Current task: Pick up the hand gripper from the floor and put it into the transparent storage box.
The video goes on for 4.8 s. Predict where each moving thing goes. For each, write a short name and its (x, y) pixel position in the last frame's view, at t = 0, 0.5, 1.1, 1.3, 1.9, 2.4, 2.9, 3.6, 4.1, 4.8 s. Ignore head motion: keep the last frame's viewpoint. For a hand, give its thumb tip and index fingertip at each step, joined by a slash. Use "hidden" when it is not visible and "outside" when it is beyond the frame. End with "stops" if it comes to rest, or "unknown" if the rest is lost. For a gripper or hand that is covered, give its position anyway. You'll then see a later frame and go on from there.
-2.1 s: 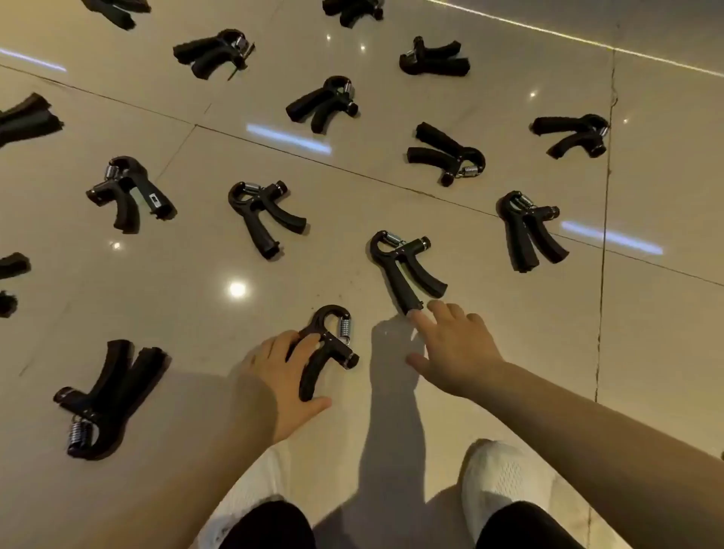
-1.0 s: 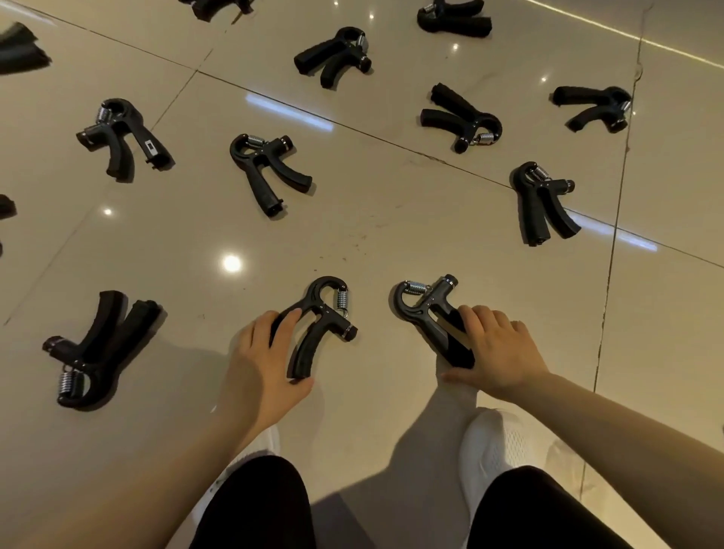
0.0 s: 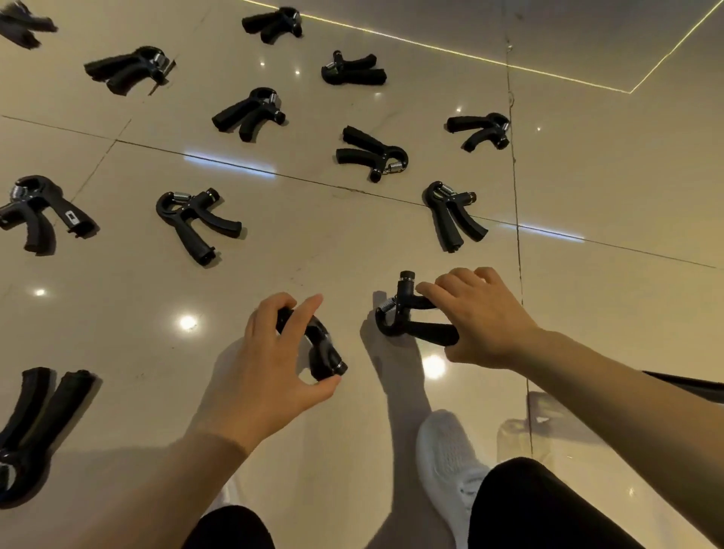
black hand gripper: (414, 312) outside outside (709, 521) (634, 509) (661, 519) (714, 535) (642, 481) (669, 494) (683, 504)
black hand gripper: (316, 342) (521, 387) (670, 496) (653, 473) (650, 493) (662, 494) (684, 500) (677, 504) (668, 514) outside
left hand: (339, 380)/(318, 298) (548, 456)/(551, 347) outside/(688, 468) (671, 541)/(659, 469) outside/(677, 481) outside/(679, 483) outside/(674, 482) outside/(673, 497) outside/(713, 510) (693, 409)/(635, 391)
right hand: (432, 340)/(414, 283) (692, 421)/outside outside outside/(708, 481) (610, 548)/(641, 510) outside/(656, 513) (712, 522)/(700, 498) (651, 513)/(642, 481) (680, 494)/(692, 454) outside

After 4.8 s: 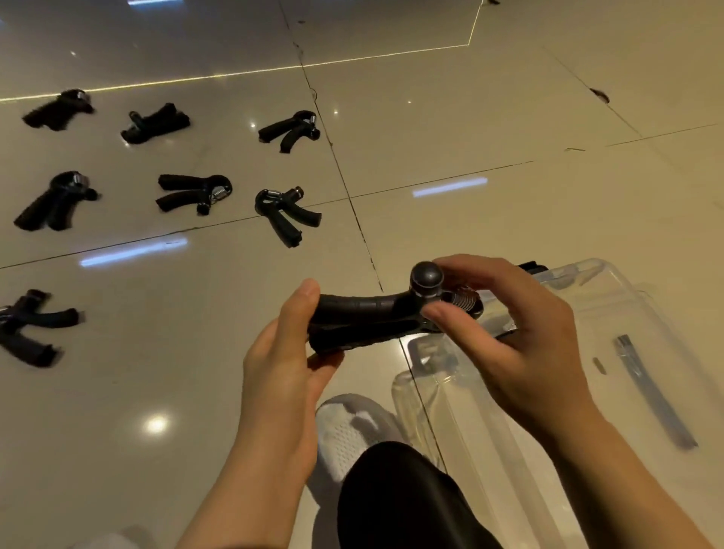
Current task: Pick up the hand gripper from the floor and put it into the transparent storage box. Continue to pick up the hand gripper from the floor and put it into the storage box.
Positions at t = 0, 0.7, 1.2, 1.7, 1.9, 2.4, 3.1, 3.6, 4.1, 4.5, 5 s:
black hand gripper: (390, 311) (544, 431) (511, 429) (514, 425) (510, 423) (512, 425) (526, 421) stops
left hand: (319, 297)/(327, 301) (565, 495)/(489, 329) (546, 485)/(484, 330) (549, 488)/(482, 329) (550, 488)/(483, 329) (551, 491)/(487, 330) (370, 359)/(370, 271) (37, 375)/(74, 325) outside (35, 347)/(37, 303) (87, 335)/(57, 311)
right hand: (435, 301)/(433, 262) (537, 378)/(541, 372) (503, 380)/(510, 382) (534, 433)/(543, 407) (530, 428)/(539, 395) (522, 457)/(535, 397) (535, 382)/(533, 346) (135, 323)/(153, 276) (140, 310)/(143, 282) (258, 250)/(265, 229) (277, 255)/(276, 236)

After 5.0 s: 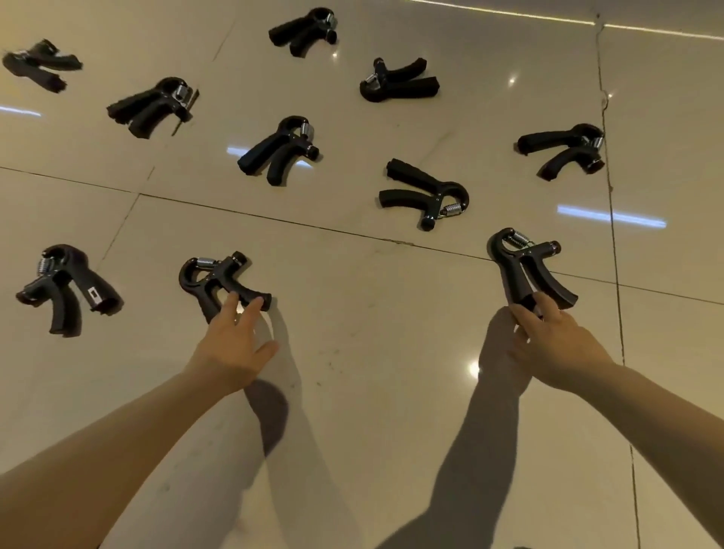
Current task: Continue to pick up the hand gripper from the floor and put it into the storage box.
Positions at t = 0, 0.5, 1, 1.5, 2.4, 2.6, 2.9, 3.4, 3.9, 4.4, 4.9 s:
black hand gripper: (222, 286) (278, 318) (368, 375) (384, 430) (381, 433) (408, 481) outside hidden hidden hidden outside
black hand gripper: (528, 269) (523, 271) (508, 411) (501, 431) (510, 417) (544, 425) outside hidden hidden outside outside
left hand: (276, 336)/(255, 292) (323, 394)/(318, 355) (377, 473)/(393, 426) (387, 532)/(381, 480) (396, 498)/(354, 417) (406, 524)/(370, 465) outside unknown
right hand: (508, 336)/(509, 304) (507, 321)/(507, 312) (487, 491)/(470, 474) (481, 486)/(533, 451) (514, 483)/(560, 441) (552, 526)/(616, 444) outside unknown

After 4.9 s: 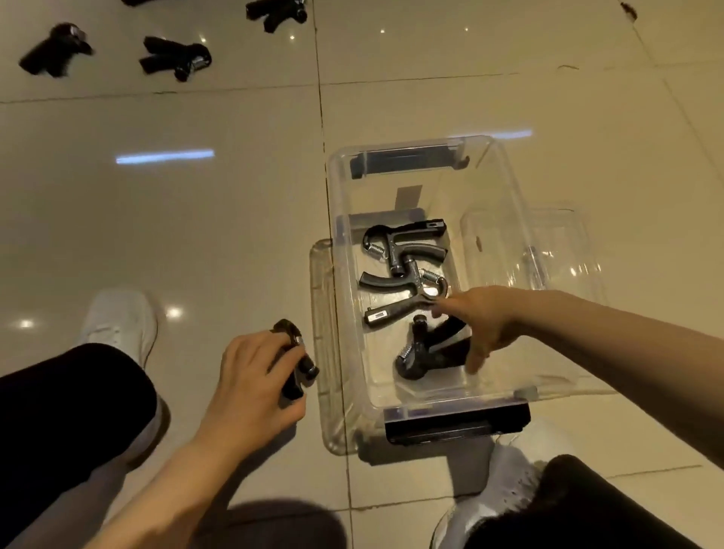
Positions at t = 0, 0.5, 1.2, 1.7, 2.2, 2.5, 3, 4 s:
black hand gripper: (432, 349) (427, 351) (436, 352) (432, 364) (426, 344) (420, 350) (417, 350) (425, 348)
left hand: (303, 395)/(300, 353) (291, 402)/(281, 347) (394, 321)/(383, 277) (388, 324)/(384, 272) (385, 325)/(386, 269) (388, 320)/(393, 263) (389, 322)/(393, 268) (387, 321)/(391, 269)
right hand: (465, 368)/(430, 315) (464, 360)/(425, 323) (446, 330)/(436, 323) (462, 363)/(451, 350) (453, 329)/(442, 320) (454, 339)/(444, 336) (443, 361)/(433, 322) (436, 352)/(436, 317)

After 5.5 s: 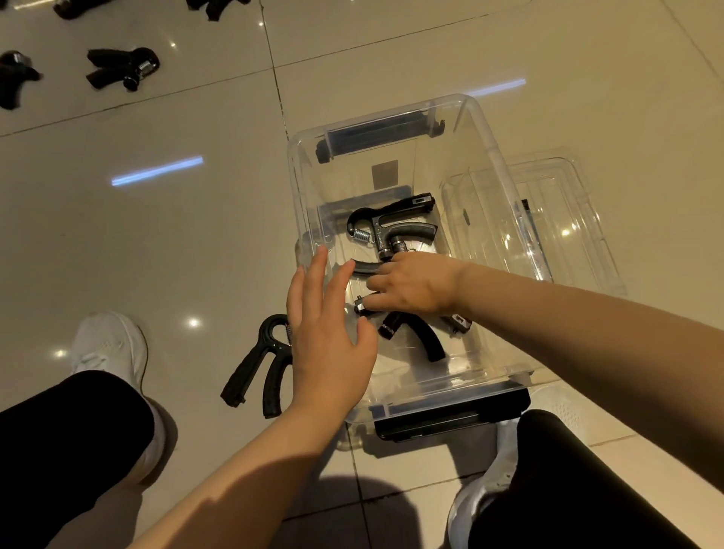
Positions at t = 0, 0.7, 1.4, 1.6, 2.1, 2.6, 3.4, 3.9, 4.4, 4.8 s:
black hand gripper: (260, 364) (260, 364) (260, 364) (260, 364) (269, 354) (267, 346) (345, 171) (431, 251) (423, 332) (418, 331)
black hand gripper: (413, 323) (394, 307) (421, 335) stops
left hand: (365, 310)/(353, 255) (361, 312)/(354, 257) (361, 314)/(357, 264) (362, 313)/(358, 265) (282, 321)/(258, 298) (281, 363)/(237, 319) (358, 209)/(298, 180) (380, 270)/(336, 215) (374, 266)/(348, 222) (367, 263)/(348, 221)
right hand: (389, 298)/(356, 294) (427, 300)/(407, 269) (455, 348)/(423, 307) (443, 325)/(417, 305) (413, 332)/(407, 306) (389, 314)/(387, 293) (395, 196)/(387, 173) (434, 222)/(428, 221) (439, 298)/(430, 302) (433, 346)/(423, 310)

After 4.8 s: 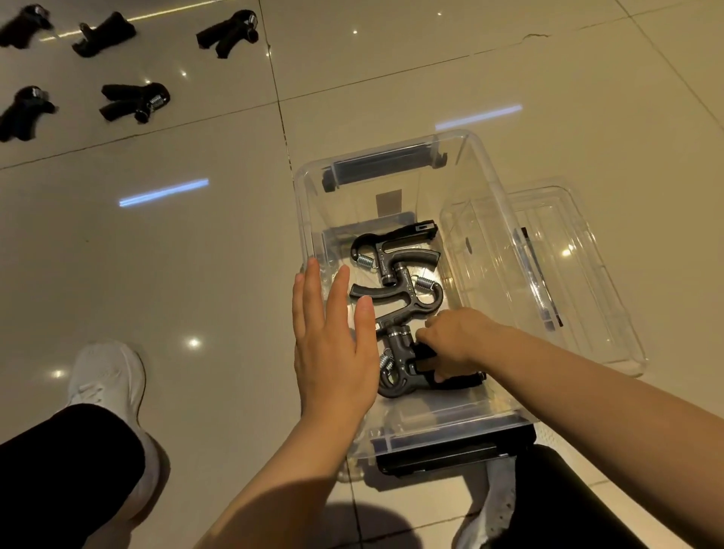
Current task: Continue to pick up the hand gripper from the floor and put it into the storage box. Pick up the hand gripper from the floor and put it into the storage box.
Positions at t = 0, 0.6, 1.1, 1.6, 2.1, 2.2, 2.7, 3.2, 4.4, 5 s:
black hand gripper: (419, 360) (426, 359) (426, 362) (410, 377) (410, 377) (410, 377) hidden hidden hidden hidden
left hand: (366, 297)/(348, 255) (367, 297)/(347, 258) (367, 299)/(350, 260) (316, 332)/(300, 269) unknown
right hand: (434, 376)/(423, 338) (439, 334)/(423, 333) (435, 342)/(426, 335) (454, 343)/(436, 324) unknown

